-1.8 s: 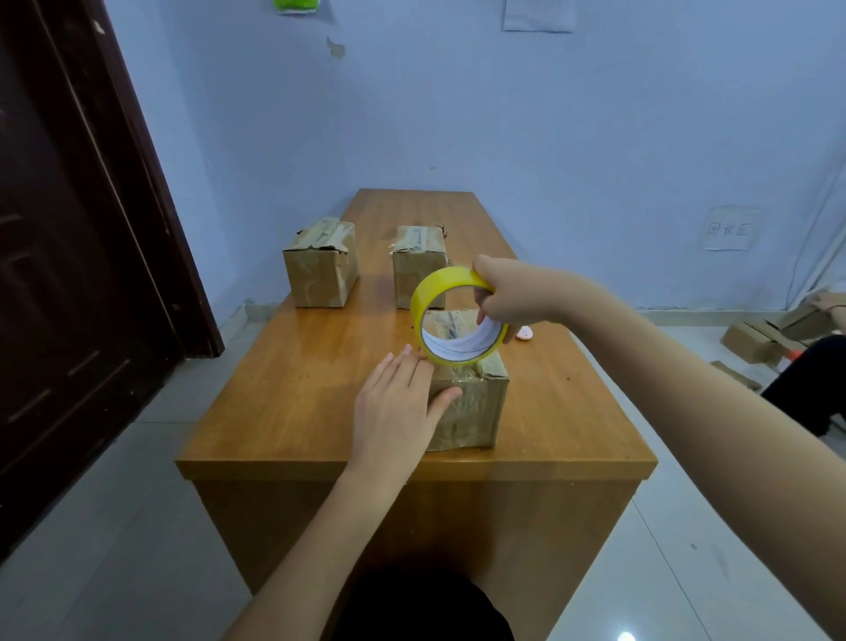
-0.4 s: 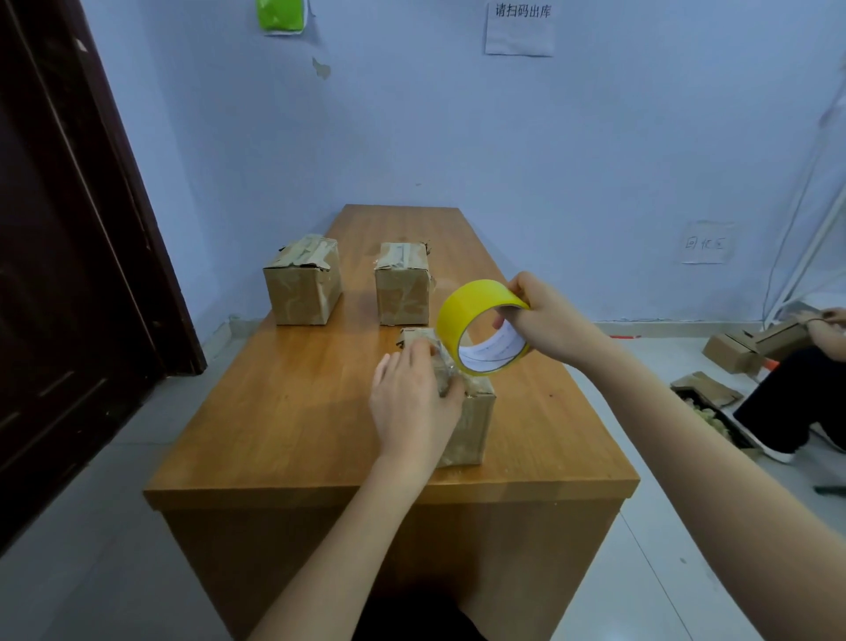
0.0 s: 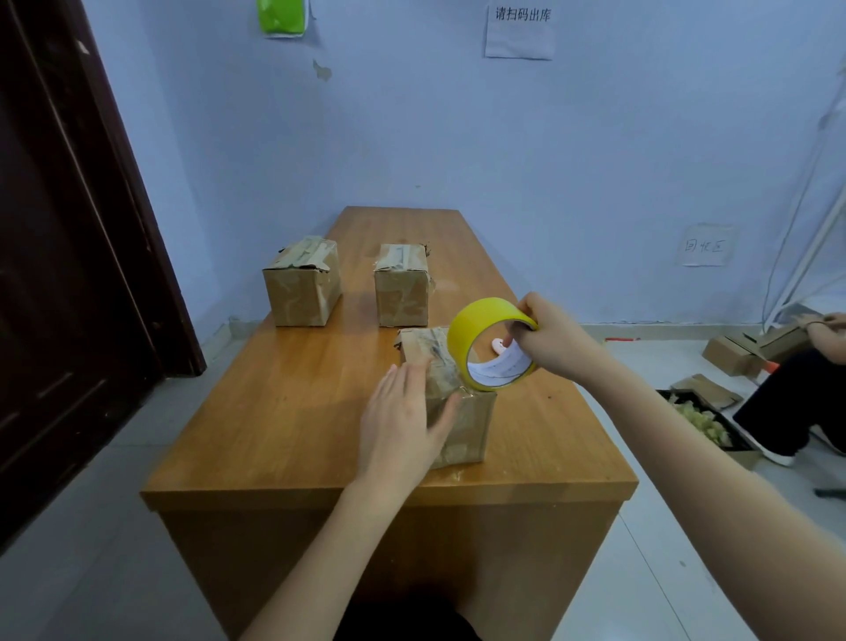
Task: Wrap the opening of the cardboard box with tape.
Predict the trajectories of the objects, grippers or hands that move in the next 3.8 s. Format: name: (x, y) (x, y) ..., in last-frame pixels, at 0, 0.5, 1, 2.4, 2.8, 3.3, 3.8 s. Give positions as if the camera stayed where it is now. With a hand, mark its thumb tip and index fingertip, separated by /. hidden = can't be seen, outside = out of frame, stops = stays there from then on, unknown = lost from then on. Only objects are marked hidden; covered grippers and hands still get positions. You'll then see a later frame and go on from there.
yellow tape roll: (493, 344) (498, 348) (517, 353) (523, 355) (536, 360) (520, 401) (504, 367)
small cardboard box: (452, 400) (450, 401) (445, 399) (448, 387) (445, 386) (439, 383) (438, 392)
left hand: (461, 391)/(434, 358) (445, 399)/(436, 363) (435, 403)/(431, 370) (473, 425)/(465, 377) (450, 435)/(465, 385) (474, 420)/(467, 375) (443, 404)/(441, 354)
right hand: (515, 320)/(517, 324) (503, 359)/(497, 349) (513, 358)/(508, 349) (522, 360)/(515, 342) (553, 358)/(551, 358) (516, 402)/(517, 396) (473, 385)/(476, 371)

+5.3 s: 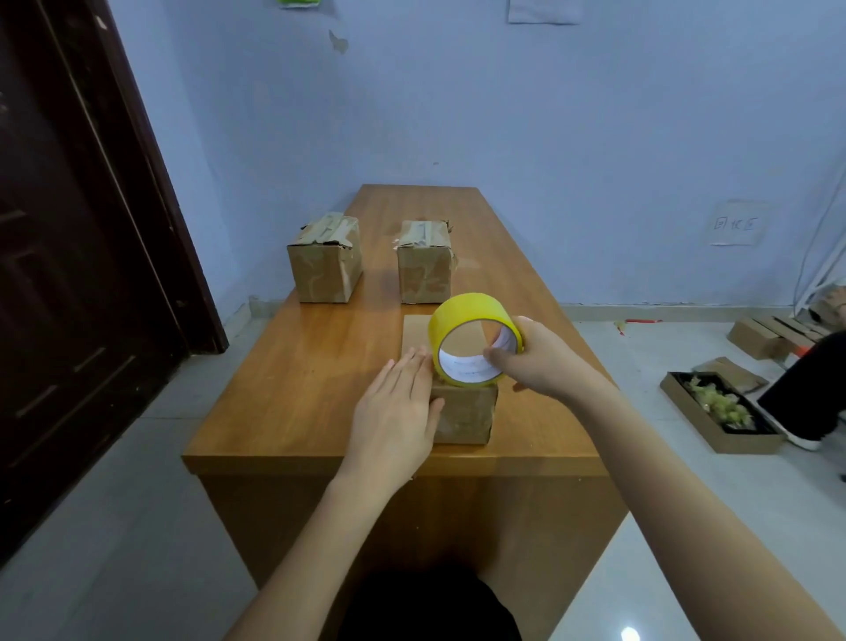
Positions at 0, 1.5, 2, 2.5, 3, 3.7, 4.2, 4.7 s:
yellow tape roll: (476, 340) (515, 333) (523, 342) (541, 372) (537, 373) (525, 347) (521, 343) (490, 329)
small cardboard box: (451, 387) (449, 380) (450, 379) (451, 377) (449, 376) (437, 358) (450, 364) (466, 387)
left hand: (438, 396)/(425, 355) (437, 394)/(431, 352) (434, 399)/(427, 360) (456, 388)/(443, 334) (462, 394)/(444, 343) (476, 369)/(474, 321) (454, 367)/(445, 320) (445, 384)/(444, 352)
right hand: (487, 344)/(497, 348) (533, 331)/(527, 344) (544, 344)/(536, 346) (554, 377)/(548, 379) (551, 374)/(548, 379) (526, 368)/(529, 351) (515, 356)/(513, 348) (514, 325)/(507, 324)

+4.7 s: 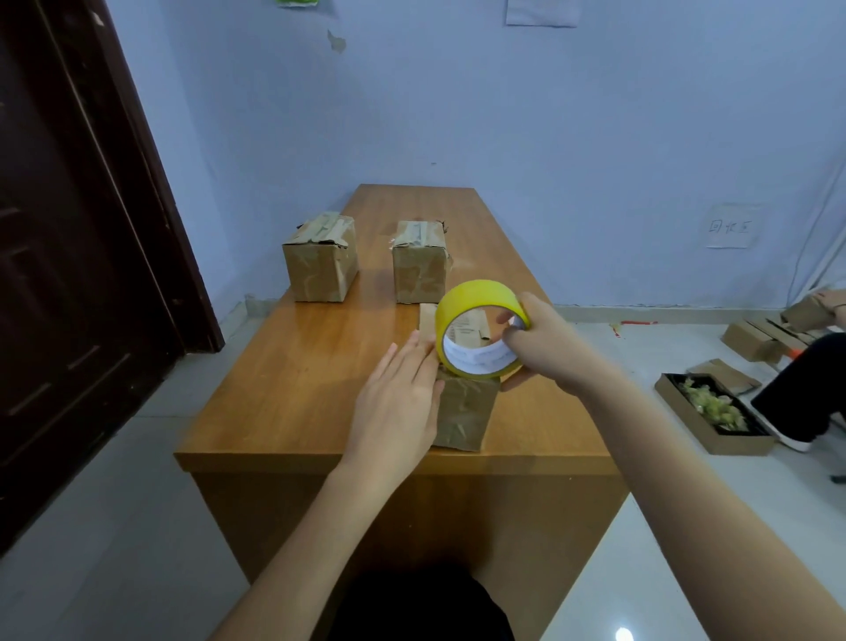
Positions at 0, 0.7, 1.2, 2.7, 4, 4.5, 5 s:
yellow tape roll: (482, 329) (506, 331) (509, 331) (536, 381) (498, 324) (424, 331) (449, 338)
small cardboard box: (457, 386) (452, 382) (454, 379) (450, 374) (451, 376) (437, 387) (432, 386)
left hand: (437, 383)/(436, 351) (432, 389)/(422, 354) (468, 388)/(455, 340) (500, 399)/(500, 331) (465, 362)/(448, 313) (421, 382)/(392, 355) (408, 386)/(388, 358)
right hand: (506, 325)/(499, 324) (525, 332)/(512, 323) (514, 346)/(510, 329) (545, 390)/(539, 380) (482, 336)/(505, 309) (437, 346)/(445, 322) (470, 344)/(476, 331)

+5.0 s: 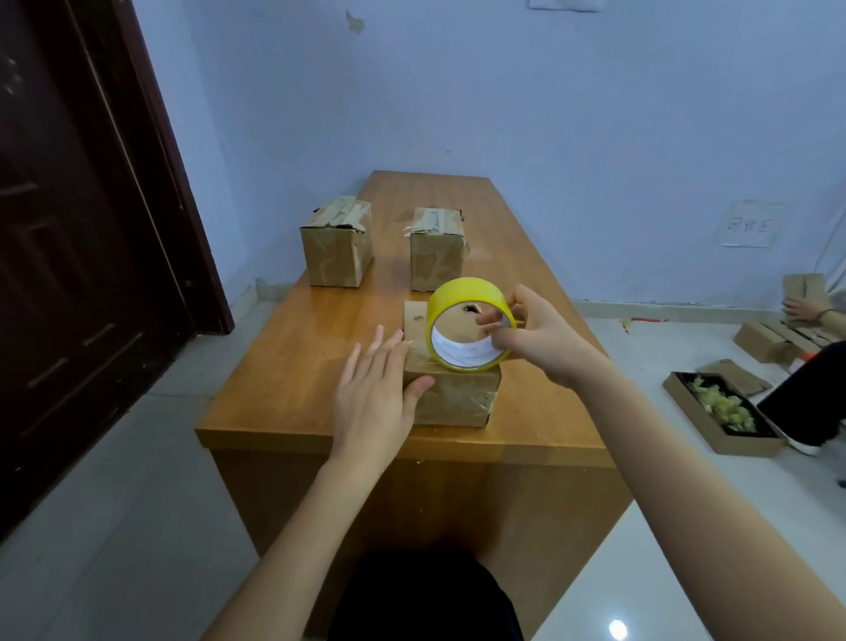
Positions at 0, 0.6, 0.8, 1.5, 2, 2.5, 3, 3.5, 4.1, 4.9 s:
yellow tape roll: (471, 325) (496, 325) (513, 327) (551, 351) (546, 374) (548, 379) (541, 374) (533, 328) (488, 315) (450, 297)
small cardboard box: (452, 373) (452, 368) (460, 366) (462, 363) (463, 363) (467, 362) (454, 352) (450, 349) (446, 356) (441, 355)
left hand: (429, 372)/(408, 343) (419, 396)/(424, 349) (433, 391)/(433, 346) (437, 386)/(438, 347) (452, 381)/(453, 341) (488, 382)/(468, 322) (511, 371)/(515, 318) (495, 352)/(487, 297) (440, 347)/(420, 306) (437, 364)/(411, 337)
right hand: (492, 333)/(498, 319) (519, 326)/(510, 320) (533, 332)/(530, 319) (571, 368)/(561, 354) (552, 385)/(549, 370) (553, 390)/(551, 381) (550, 384)/(549, 376) (507, 340)/(528, 314) (508, 325)/(502, 309) (470, 311)/(475, 306)

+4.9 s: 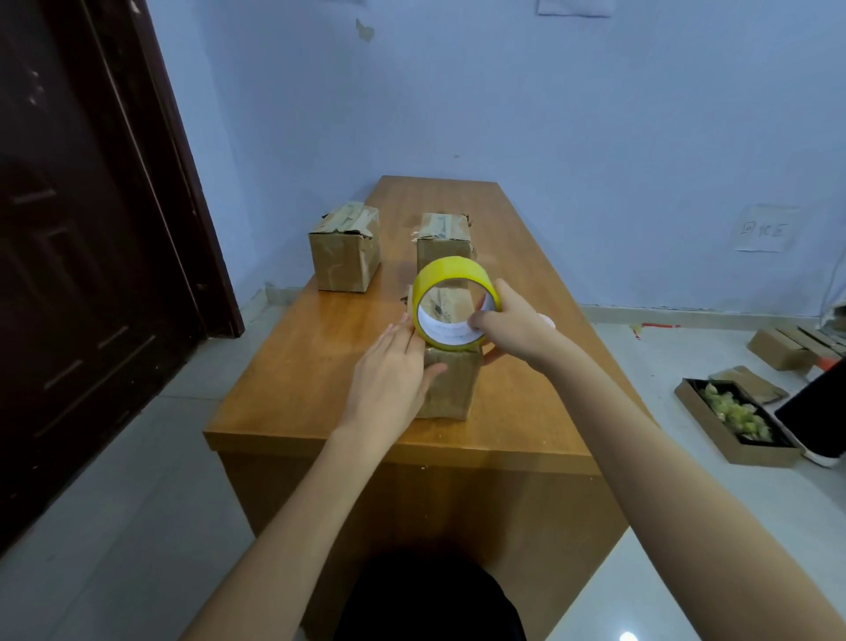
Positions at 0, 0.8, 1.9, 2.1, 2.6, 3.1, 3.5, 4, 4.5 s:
yellow tape roll: (455, 304) (512, 324) (539, 368) (537, 366) (535, 356) (527, 329) (527, 349) (515, 347) (504, 336)
small cardboard box: (446, 361) (459, 376) (455, 365) (456, 367) (451, 360) (465, 361) (459, 362) (453, 362) (456, 371)
left hand: (442, 370)/(416, 343) (456, 386)/(437, 338) (495, 386)/(496, 331) (468, 387)/(448, 326) (494, 376)/(495, 318) (487, 366)/(477, 318) (462, 363)/(448, 315) (435, 361)/(417, 323) (434, 371)/(416, 332)
right hand: (475, 317)/(480, 312) (505, 343)/(511, 335) (546, 385)/(542, 366) (546, 381)/(542, 364) (552, 364)/(552, 351) (519, 337)/(523, 341) (527, 360)/(525, 356) (518, 361)/(519, 354) (522, 336)/(520, 335)

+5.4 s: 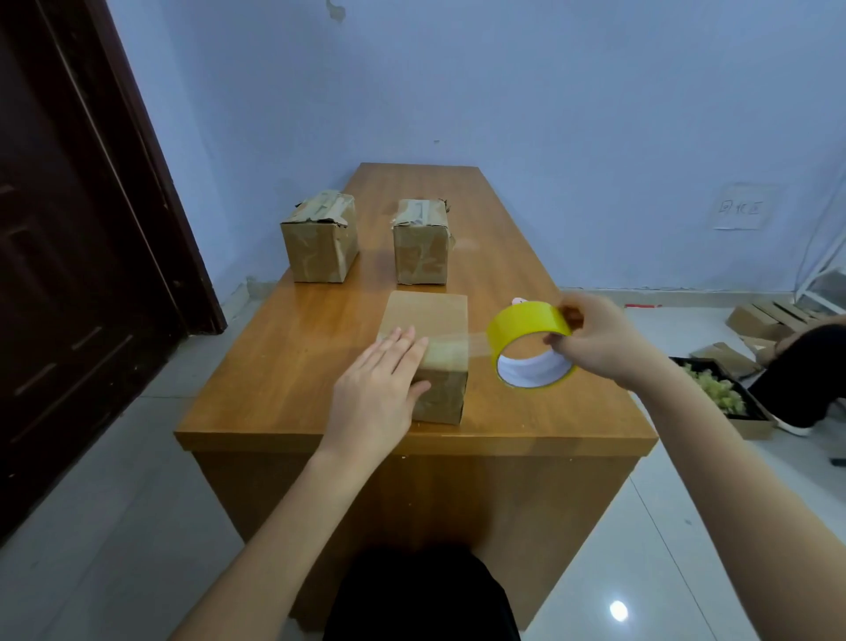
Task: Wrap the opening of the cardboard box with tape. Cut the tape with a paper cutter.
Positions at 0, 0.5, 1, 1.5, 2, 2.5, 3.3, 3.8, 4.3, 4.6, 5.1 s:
yellow tape roll: (531, 345) (523, 379) (534, 347) (539, 366) (511, 387) stops
small cardboard box: (424, 357) (424, 356) (423, 355) (430, 356) (431, 355) (426, 351) (426, 339) (426, 345) (421, 351) stops
small pink oval paper cutter: (518, 301) (518, 301) (518, 301) (518, 301) (518, 301) (518, 301) (519, 303) (532, 285) (549, 321) (536, 321) (526, 322)
left hand: (422, 386)/(418, 341) (418, 386)/(429, 342) (418, 389)/(408, 345) (433, 378)/(424, 331) (454, 331)/(432, 335) (478, 373)/(474, 362) (480, 359)/(472, 363) (482, 367)/(471, 365) (474, 371)/(468, 330) (469, 370)/(464, 331) (466, 371)/(466, 327)
right hand: (551, 339)/(553, 334) (542, 382)/(556, 371) (558, 341)/(564, 329) (559, 362)/(566, 350) (526, 380)/(535, 368) (521, 399)/(514, 341) (523, 298)/(536, 305) (531, 289)/(530, 289) (539, 316)/(546, 330) (527, 316)/(524, 326) (519, 322)/(520, 325)

